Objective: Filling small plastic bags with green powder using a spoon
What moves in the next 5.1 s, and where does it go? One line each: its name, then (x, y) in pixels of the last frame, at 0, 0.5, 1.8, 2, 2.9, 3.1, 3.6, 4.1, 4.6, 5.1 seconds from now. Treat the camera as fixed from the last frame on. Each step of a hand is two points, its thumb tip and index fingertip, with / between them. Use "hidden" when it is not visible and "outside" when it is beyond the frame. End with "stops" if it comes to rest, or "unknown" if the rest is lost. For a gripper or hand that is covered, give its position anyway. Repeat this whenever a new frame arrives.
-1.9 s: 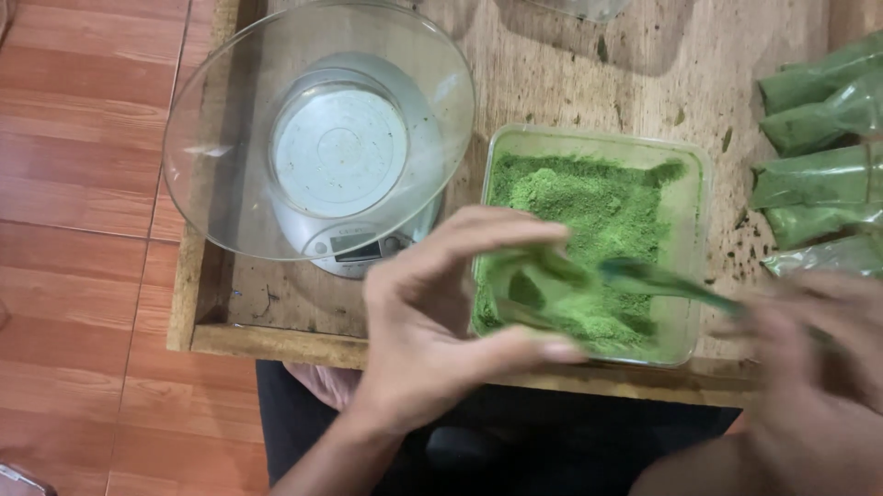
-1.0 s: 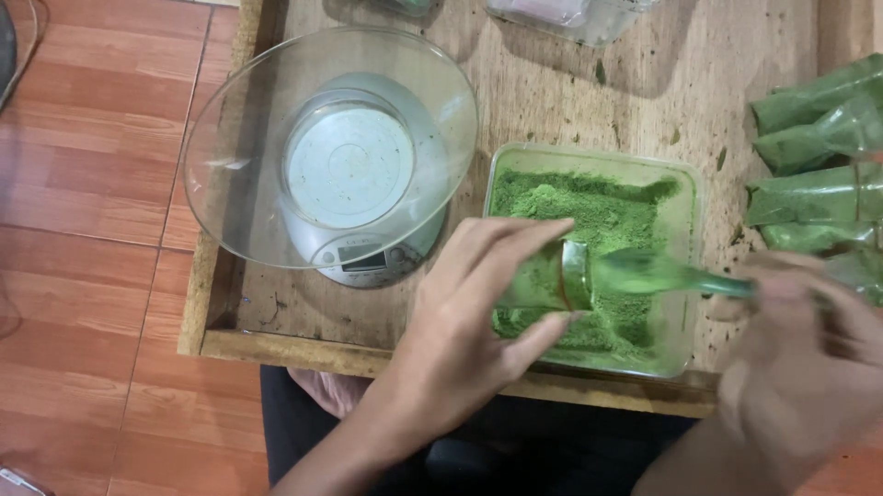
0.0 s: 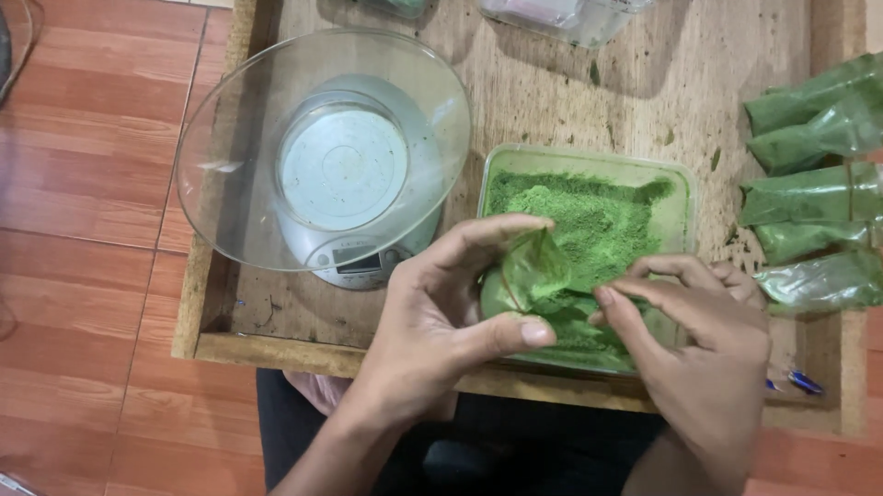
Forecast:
small plastic bag with green powder: (524, 278) (526, 291) (528, 286) (559, 290) (501, 287) (514, 302) (583, 297) (523, 266) (527, 283) (567, 288)
green plastic spoon: (586, 298) (650, 296) (645, 294) (728, 304) (586, 308) (602, 304) (683, 325) (619, 293) (639, 295) (679, 314)
left hand: (553, 334)/(542, 229) (569, 334)/(544, 242) (579, 336)/(547, 237) (588, 326)/(570, 242) (548, 333)/(511, 251) (562, 346)/(522, 256) (596, 318)/(591, 251) (559, 309)/(536, 221) (577, 322)/(551, 237) (588, 311)/(577, 245)
right hand: (606, 296)/(611, 291) (699, 281)/(694, 288) (680, 281)/(675, 283) (779, 345)/(818, 305) (604, 291)/(602, 291) (625, 287)/(619, 287) (749, 312)/(719, 328) (664, 284)/(660, 288) (666, 281)/(660, 288) (741, 347)/(750, 320)

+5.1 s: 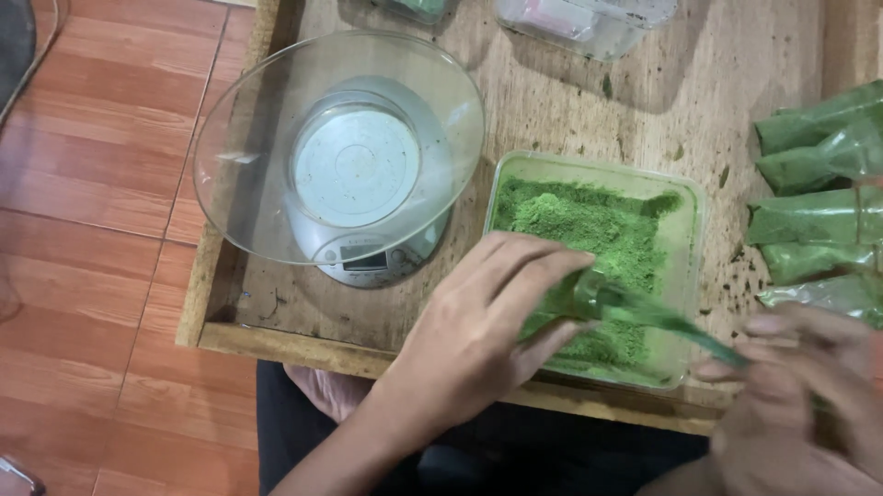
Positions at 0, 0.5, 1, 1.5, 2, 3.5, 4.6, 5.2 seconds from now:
small plastic bag with green powder: (573, 296) (515, 262) (548, 288) (533, 278) (520, 270) (532, 281) (589, 298) (521, 261)
green plastic spoon: (683, 328) (595, 315) (704, 313) (714, 308) (595, 314) (602, 318) (675, 333) (621, 261)
left hand: (593, 321)/(585, 254) (541, 311)/(523, 224) (571, 320)/(560, 243) (576, 329)/(555, 229) (569, 322)/(542, 217) (566, 333)/(546, 238) (602, 321)/(603, 256) (549, 299)/(528, 218)
right hand: (744, 364)/(754, 337) (614, 300)/(611, 302) (807, 308)/(774, 323) (815, 335)/(792, 328) (612, 299)/(613, 296) (618, 304)/(621, 308) (749, 342)/(740, 349) (655, 269)/(657, 267)

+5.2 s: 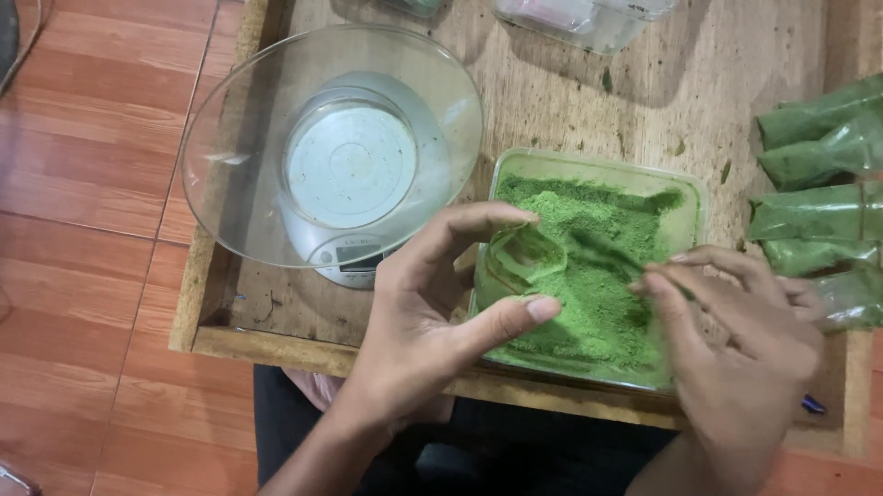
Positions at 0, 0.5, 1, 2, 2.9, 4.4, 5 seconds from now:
small plastic bag with green powder: (520, 266) (514, 275) (505, 264) (474, 287) (458, 288) (446, 288) (443, 288)
green plastic spoon: (621, 262) (701, 228) (626, 375) (596, 381) (514, 350) (543, 331) (515, 355)
left hand: (549, 305)/(527, 222) (556, 316)/(522, 230) (553, 299)/(509, 223) (528, 330)/(482, 245) (509, 327)/(468, 245) (498, 326)/(456, 246) (494, 322)/(450, 245)
right hand: (655, 270)/(657, 269) (744, 271)/(746, 268) (656, 424)/(650, 395) (624, 446)/(618, 401) (523, 360)/(528, 348) (580, 374)/(557, 350) (560, 391)/(532, 369)

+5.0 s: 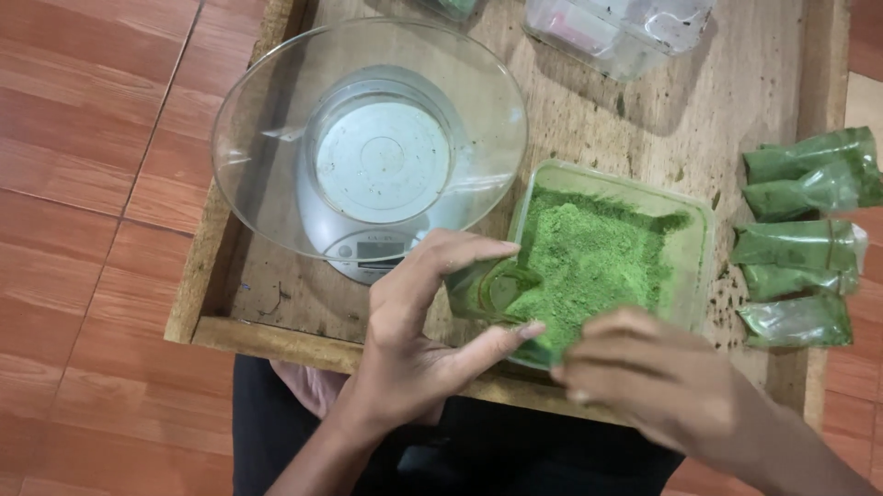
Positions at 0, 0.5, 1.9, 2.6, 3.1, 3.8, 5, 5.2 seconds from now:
small plastic bag with green powder: (494, 289) (486, 287) (513, 301) (520, 301) (527, 301) (514, 308) (529, 290) (528, 290)
green plastic spoon: (544, 358) (554, 344) (591, 221) (653, 237) (633, 227) (659, 308) (662, 207) (637, 235)
left hand: (541, 325)/(508, 247) (532, 321)/(497, 247) (558, 338)/(529, 261) (562, 339)/(536, 262) (570, 340)/(542, 260) (559, 341)/(528, 266) (568, 324)/(542, 249) (567, 326)/(542, 251)
right hand: (588, 394)/(562, 372) (597, 386)/(578, 357) (633, 251)/(624, 238) (722, 269)/(687, 305) (664, 239)/(658, 226) (703, 336)/(675, 316) (699, 219)/(696, 197) (665, 258)/(664, 237)

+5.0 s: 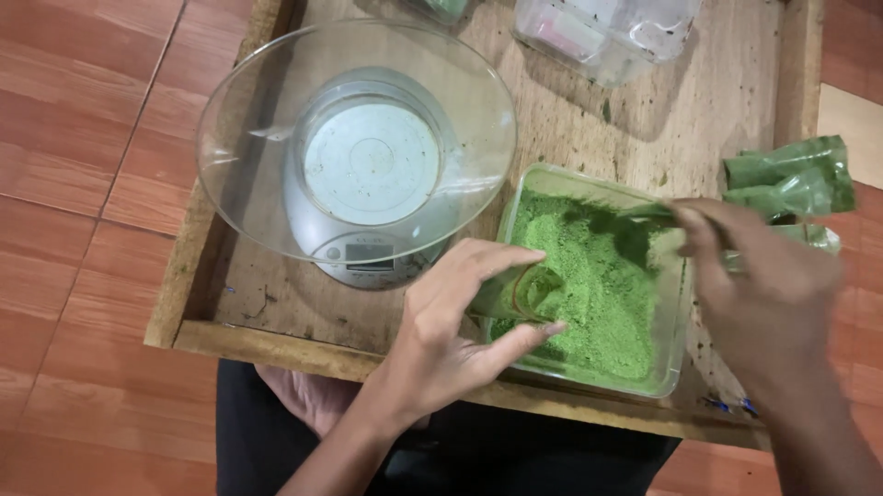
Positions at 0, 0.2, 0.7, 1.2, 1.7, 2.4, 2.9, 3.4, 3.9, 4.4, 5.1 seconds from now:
small plastic bag with green powder: (521, 293) (520, 293) (527, 311) (607, 455) (649, 478) (658, 474) (642, 469) (642, 469) (642, 472) stops
green plastic spoon: (648, 212) (624, 240) (657, 267) (628, 210) (592, 191) (596, 203) (601, 215) (609, 248) (603, 218) (607, 210) (614, 254)
square plastic tub of green powder: (589, 280) (591, 278) (579, 303) (581, 301) (588, 284) (588, 276) stops
left hand: (559, 327)/(534, 253) (558, 329)/(535, 255) (561, 350)/(536, 271) (607, 487)/(629, 410) outside/(690, 461) outside/(699, 451) (645, 491)/(677, 440) (636, 490)/(676, 441) (635, 495)/(680, 446) (628, 490)/(678, 446) (619, 492)/(679, 453)
right hand: (685, 224)/(681, 203) (652, 262)/(651, 241) (694, 275)/(682, 249) (673, 200)/(662, 194) (627, 194)/(625, 176) (617, 196)/(617, 187) (625, 206)/(618, 200) (637, 259)/(638, 246) (639, 234)/(634, 221) (629, 208)/(626, 196) (648, 260)/(641, 245)

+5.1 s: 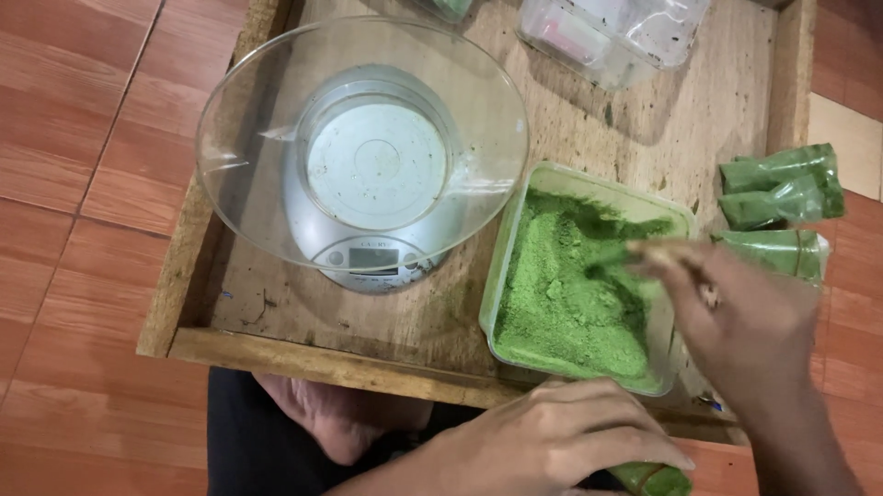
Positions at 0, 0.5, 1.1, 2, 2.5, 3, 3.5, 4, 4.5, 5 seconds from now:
small plastic bag with green powder: (651, 479) (643, 473) (641, 467) (646, 474) (640, 470) (640, 468) (631, 464) (632, 469) (638, 470) (642, 469)
green plastic spoon: (618, 256) (573, 213) (582, 279) (579, 209) (592, 284) (605, 218) (578, 241) (663, 288) (595, 295) (591, 262)
left hand: outside/(690, 457) (626, 489)/(682, 452) (632, 473)/(678, 446) (625, 491)/(684, 455) (634, 478)/(684, 452) (632, 482)/(679, 453) (623, 477)/(678, 455) (623, 495)/(681, 463) (634, 483)/(679, 456) (631, 486)/(682, 454)
right hand: (652, 262)/(645, 248) (586, 202)/(588, 191) (609, 295)/(603, 276) (586, 194)/(582, 184) (639, 284)/(626, 263) (631, 195)/(625, 200) (588, 252)/(583, 237) (709, 290)/(694, 274) (606, 286)/(611, 270) (612, 241)/(608, 233)

